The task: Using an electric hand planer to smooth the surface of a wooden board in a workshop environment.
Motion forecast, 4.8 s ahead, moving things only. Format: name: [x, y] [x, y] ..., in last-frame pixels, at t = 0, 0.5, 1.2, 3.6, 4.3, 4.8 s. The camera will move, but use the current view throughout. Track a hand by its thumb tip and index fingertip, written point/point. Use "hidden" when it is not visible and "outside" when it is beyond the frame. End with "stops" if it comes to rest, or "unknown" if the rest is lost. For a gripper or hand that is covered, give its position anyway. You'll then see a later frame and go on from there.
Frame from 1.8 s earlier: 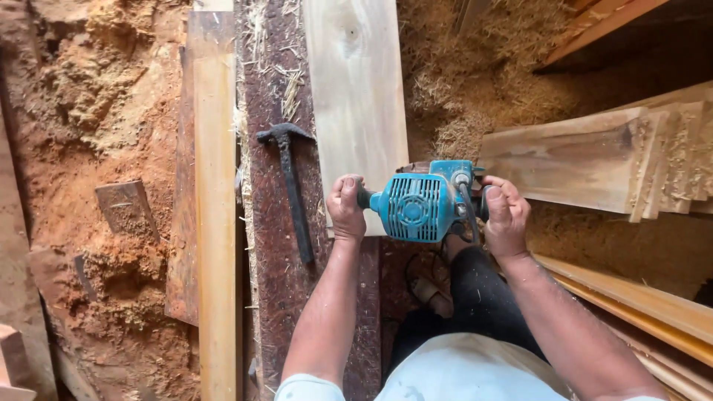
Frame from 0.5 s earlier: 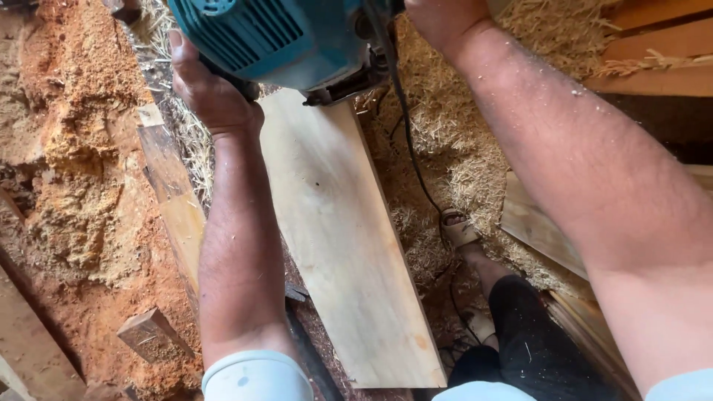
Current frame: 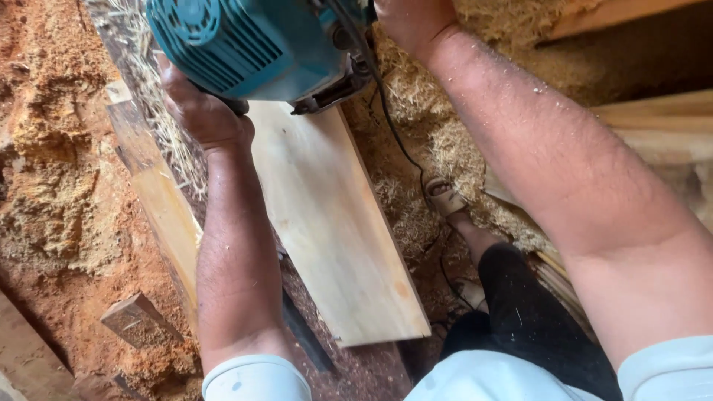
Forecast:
teal electric router: [267, 47] [362, 223] [420, 348] [268, 19] [453, 363] outside
left hand: [172, 67]/[196, 77] [293, 245]/[276, 244] [354, 400]/[373, 377] [152, 25]/[195, 38] outside/[373, 390] outside

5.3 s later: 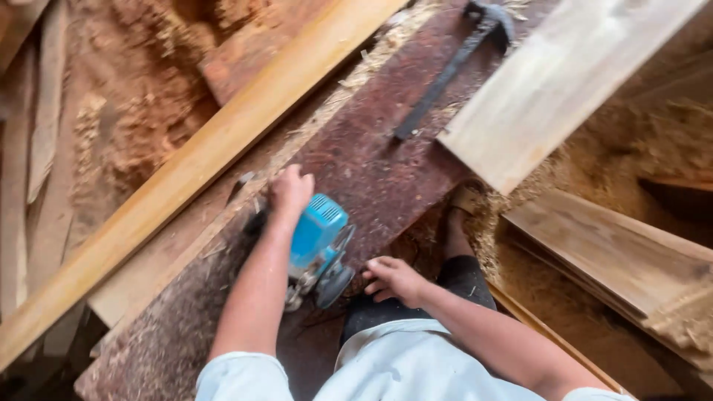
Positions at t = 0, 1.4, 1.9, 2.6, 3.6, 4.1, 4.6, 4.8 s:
teal electric router: [312, 247] [305, 235] stops
pale wooden board: [568, 84] [359, 240] outside outside hidden hidden hidden hidden
tan wooden board with a dark knot: [602, 251] hidden hidden hidden [614, 233] [590, 225] outside outside
left hand: [307, 178]/[301, 170] [335, 294]/[336, 292] outside outside unknown
right hand: [368, 261]/[368, 265] [411, 292]/[425, 272] outside outside [614, 279]/[649, 296] [595, 256]/[601, 271] outside outside

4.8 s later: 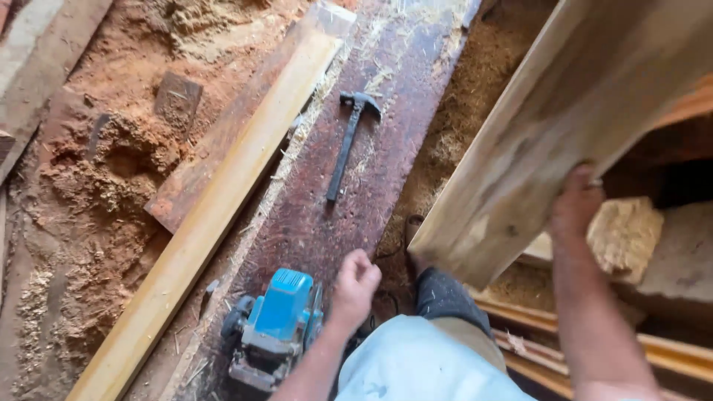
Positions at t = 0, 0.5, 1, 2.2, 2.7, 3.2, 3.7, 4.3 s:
teal electric router: [275, 329] [275, 329] [275, 329] [275, 329] [275, 329] [297, 308] [454, 189] [476, 127]
tan wooden board with a dark knot: [557, 128] [416, 161] [426, 110] [420, 121] [416, 134] stops
left hand: [374, 271]/[368, 261] [377, 237]/[377, 243] [384, 181]/[383, 189] [376, 195]/[379, 205] [253, 283]/[239, 283] [266, 283]/[256, 297] [406, 150]/[408, 154] [431, 95]/[433, 104]
right hand: [585, 165]/[567, 174] [449, 127]/[444, 146] [441, 122]/[441, 132] [442, 140]/[431, 155] [354, 308]/[355, 321] [333, 314]/[336, 306] [511, 192]/[503, 190] [524, 130]/[517, 131]

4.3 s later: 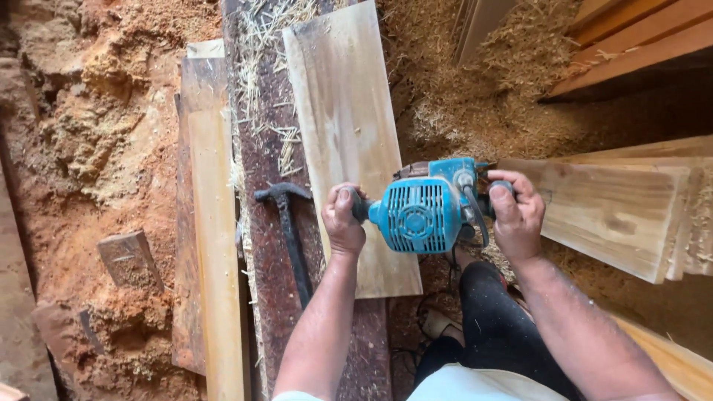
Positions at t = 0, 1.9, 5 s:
teal electric router: [426, 208] [413, 158] [381, 46]
left hand: [345, 190]/[357, 189] [333, 156]/[335, 166] [305, 35]/[315, 59]
right hand: [496, 191]/[488, 181] [477, 147]/[483, 160] unknown

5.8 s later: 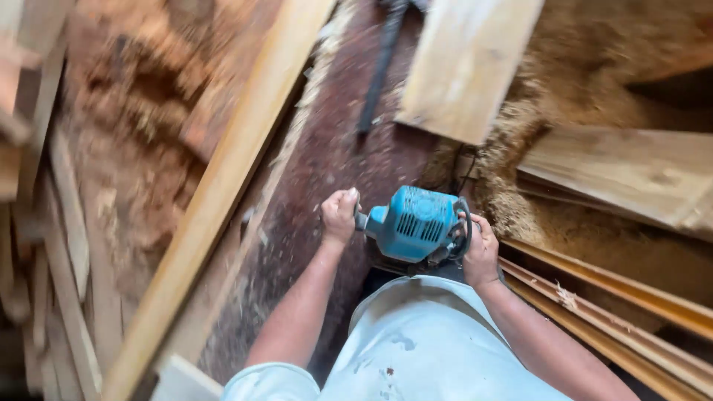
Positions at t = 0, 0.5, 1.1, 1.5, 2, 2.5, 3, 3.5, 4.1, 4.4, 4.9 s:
teal electric router: [414, 228] [296, 269] [293, 226] stops
tan wooden board with a dark knot: [474, 61] [474, 61] [494, 3] [522, 30] [533, 102] [593, 89] [481, 72] outside [494, 33] [491, 34] [484, 39]
left hand: [355, 188]/[358, 201] [267, 233]/[261, 243] [423, 116]/[397, 104] [446, 127]/[433, 134] [500, 89]/[558, 56] [578, 66]/[545, 67] [440, 45]/[431, 70] [413, 88]/[395, 76] [412, 121]/[412, 138] [384, 127]/[378, 126] [380, 128]/[370, 125]
right hand: [470, 220]/[463, 218] [331, 264]/[339, 273] [473, 123]/[475, 132] [532, 151]/[531, 156] [555, 248]/[566, 250] [599, 182]/[570, 196] [495, 117]/[494, 132] [505, 65]/[506, 84] [506, 56]/[496, 74] [515, 65]/[498, 80] [432, 135]/[452, 93]

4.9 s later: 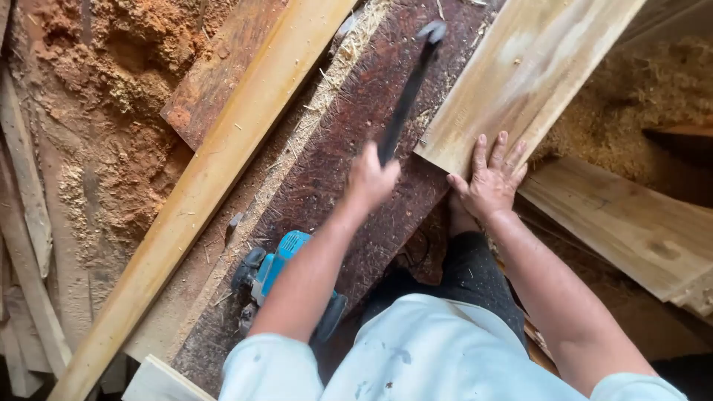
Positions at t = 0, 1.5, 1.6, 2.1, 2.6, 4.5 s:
teal electric router: [281, 278] [287, 302] [289, 301] [454, 266] [630, 174] outside
tan wooden board with a dark knot: [524, 78] [511, 106] stops
black claw hammer: [408, 95] [417, 108] stops
left hand: [398, 170]/[385, 160] [261, 252]/[254, 259] [265, 250]/[254, 256] [370, 188]/[377, 181] [524, 101]/[523, 110] outside
right hand: [450, 179]/[480, 137] [337, 308]/[338, 330] [329, 307]/[330, 320] [477, 279]/[488, 261] [641, 210]/[629, 200] outside

